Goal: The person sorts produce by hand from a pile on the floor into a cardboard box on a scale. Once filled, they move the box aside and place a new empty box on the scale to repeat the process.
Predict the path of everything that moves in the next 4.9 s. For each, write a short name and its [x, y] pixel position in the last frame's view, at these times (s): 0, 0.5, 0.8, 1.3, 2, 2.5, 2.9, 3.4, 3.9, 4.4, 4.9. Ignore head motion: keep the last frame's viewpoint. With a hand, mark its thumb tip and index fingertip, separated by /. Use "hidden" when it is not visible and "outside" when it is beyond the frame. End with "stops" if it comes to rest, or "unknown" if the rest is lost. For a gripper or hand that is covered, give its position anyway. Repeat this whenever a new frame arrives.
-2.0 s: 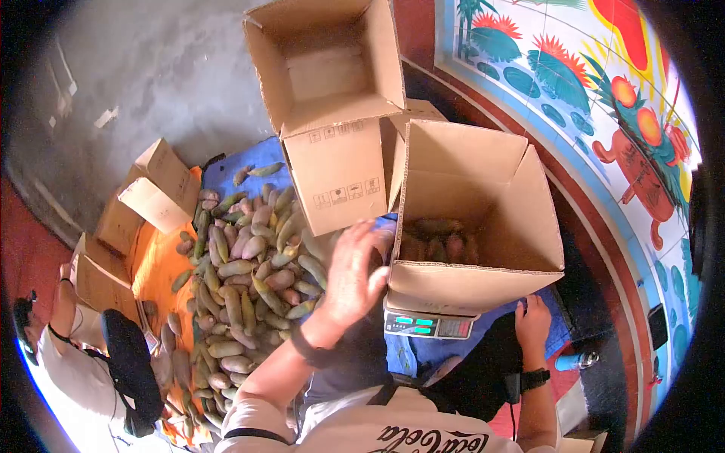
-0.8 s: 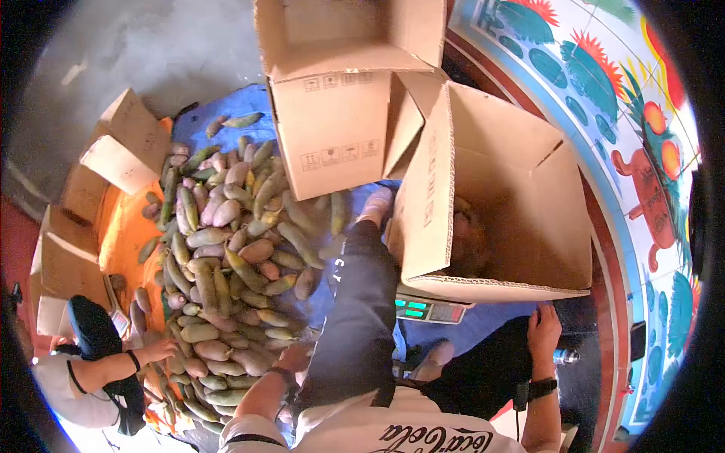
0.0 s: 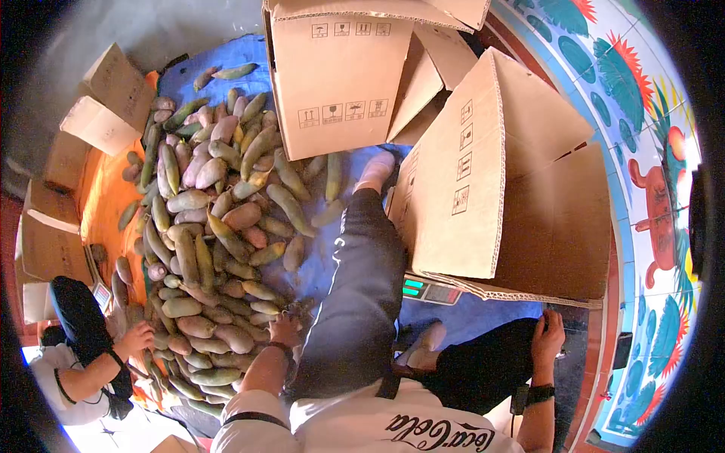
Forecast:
large purple sweet potato: hidden hidden hidden [295, 350] [295, 350] [302, 335] [302, 334] [275, 308] [240, 282] [236, 294] [280, 174]
left hand: [293, 332]/[293, 321] [289, 336]/[283, 313] [284, 333]/[285, 316] [280, 336]/[277, 326] [231, 318]/[229, 309] [298, 345]/[296, 338] [299, 349]/[295, 338] [289, 321]/[268, 301] [258, 296]/[229, 277] [246, 304]/[225, 291] [427, 338]/[337, 245]

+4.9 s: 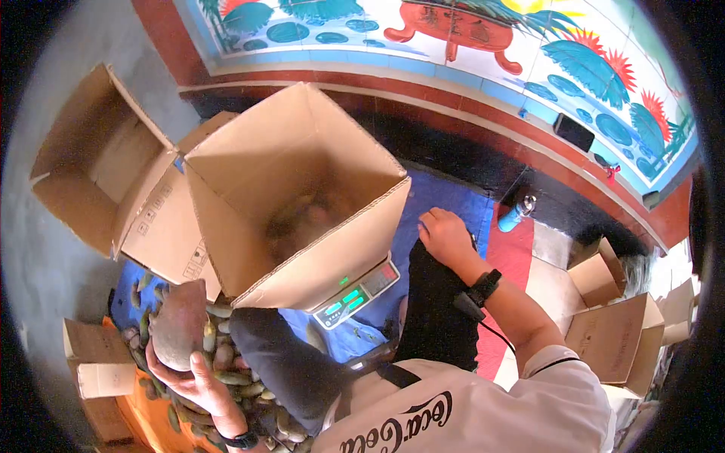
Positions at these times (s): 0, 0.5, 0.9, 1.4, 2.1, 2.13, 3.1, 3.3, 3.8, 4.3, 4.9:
large purple sweet potato: [181, 323] [316, 216] stops
left hand: [191, 350]/[152, 339] [260, 272]/[241, 251] [252, 281]/[230, 259] [221, 367]/[207, 360] [261, 374]/[257, 372] [261, 374]/[258, 373] [296, 404]/[295, 405] [293, 407]/[289, 407] [278, 418]/[267, 420] [276, 434]/[263, 433] [268, 437]/[252, 438]

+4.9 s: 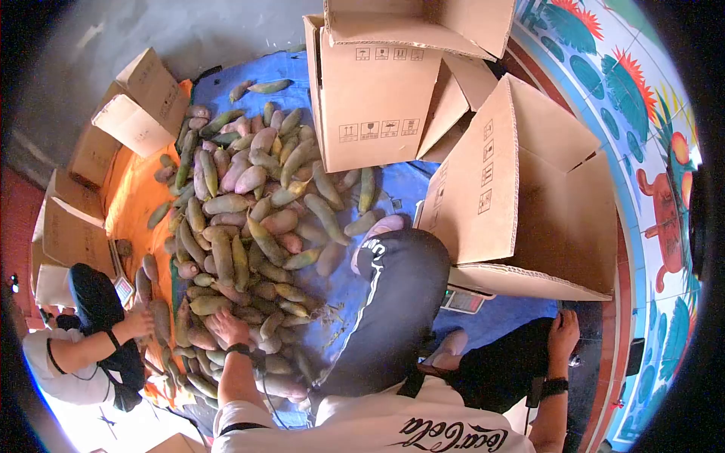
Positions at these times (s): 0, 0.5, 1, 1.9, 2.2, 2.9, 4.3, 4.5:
left hand: [239, 323]/[223, 309] [228, 312]/[221, 295] [263, 258]/[255, 239] [276, 250]/[258, 235] [272, 254]/[254, 242] [251, 282]/[240, 272] [548, 260]/[552, 237] [488, 245]/[474, 218]

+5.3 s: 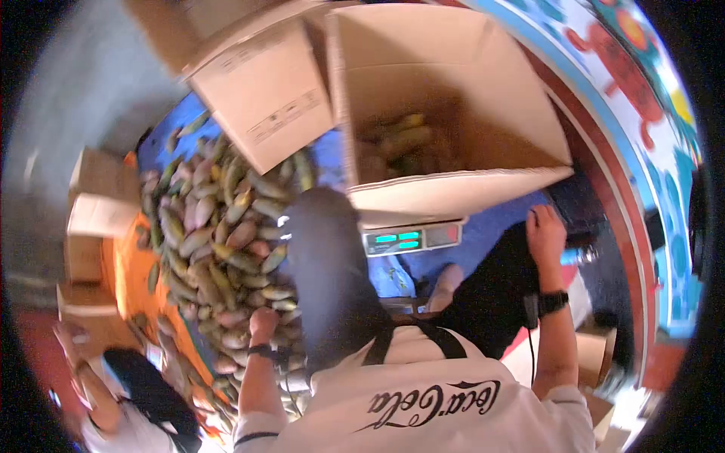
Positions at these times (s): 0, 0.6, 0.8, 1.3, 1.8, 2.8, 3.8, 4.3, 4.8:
pinkish-brown sweet potato: hidden [232, 338] [231, 338] [232, 338] [234, 338] [237, 320] [453, 159] stops
left hand: [272, 313]/[268, 316] [261, 339]/[249, 331] [251, 344]/[243, 334] [247, 340]/[233, 327] [243, 336]/[232, 324] [232, 332]/[229, 321] [337, 167]/[313, 95] [296, 201]/[292, 165] [286, 201]/[294, 173]
right hand: [532, 214]/[535, 211] [534, 210]/[536, 205] [532, 210]/[535, 207] [530, 210]/[534, 208] [524, 206]/[524, 199] [528, 209]/[530, 206] [534, 216]/[538, 215] stops

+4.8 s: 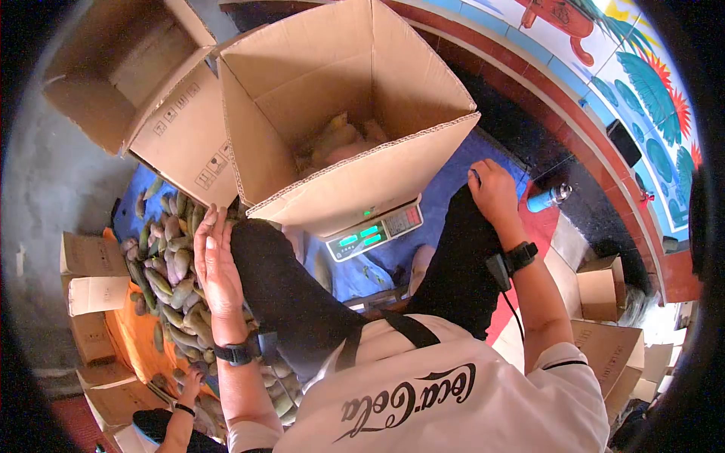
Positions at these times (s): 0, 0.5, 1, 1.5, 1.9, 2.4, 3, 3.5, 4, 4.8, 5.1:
open cardboard box with produce: [342, 119] [342, 119] [342, 119] [342, 119] [335, 112] [316, 115] [319, 119] [358, 97] [523, 142] [559, 284] [563, 275]
left hand: [209, 239]/[214, 213] [207, 241]/[212, 217] [203, 281]/[214, 257] [213, 197]/[229, 175] [233, 149]/[227, 130] [218, 134]/[218, 137] [215, 135]/[215, 145] [235, 110]/[226, 116] [433, 76]/[419, 92] [537, 190]/[523, 193] [400, 154]/[388, 156]
right hand: [472, 173]/[476, 171] [468, 170]/[474, 169] [456, 164]/[461, 162] [476, 136]/[475, 134] [455, 78]/[451, 87] [417, 58]/[415, 63] [418, 64]/[412, 66] [494, 110]/[490, 114] [608, 184]/[605, 191] [610, 304]/[613, 307] [619, 287]/[617, 290]

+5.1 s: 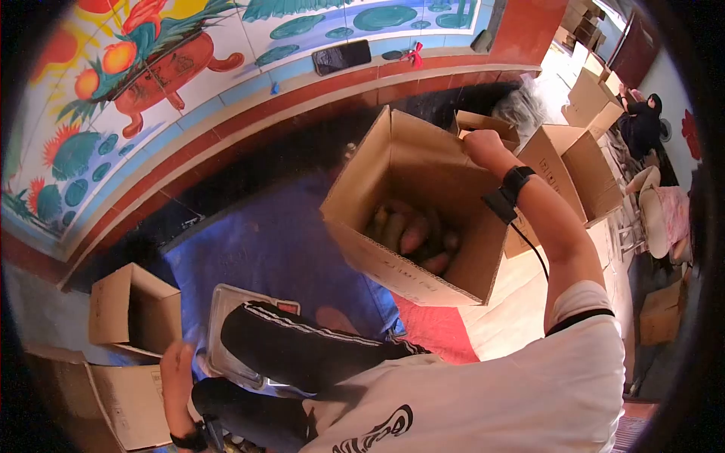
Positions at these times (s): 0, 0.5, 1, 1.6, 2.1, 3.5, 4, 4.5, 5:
open cardboard box with produce: [417, 210] [413, 217] [413, 217] [429, 206] [451, 201] [456, 186] stops
empty cardboard box: [572, 176] [572, 176] [572, 176] [572, 176] [572, 176] [574, 179] [581, 210] [627, 172] outside
left hand: [189, 350]/[190, 352] [213, 390]/[195, 380] [216, 401]/[196, 391] [214, 392]/[196, 382] [212, 385]/[195, 379] [214, 383]/[200, 375] [212, 388]/[201, 384] [213, 395]/[200, 390] [213, 400]/[198, 396]
right hand: [472, 148]/[474, 151] [312, 151]/[320, 143] [327, 271]/[331, 269] [385, 295]/[386, 292] [404, 282]/[402, 277] [543, 214]/[545, 214] [575, 214]/[578, 214] [637, 172]/[637, 175] [675, 125]/[666, 110]

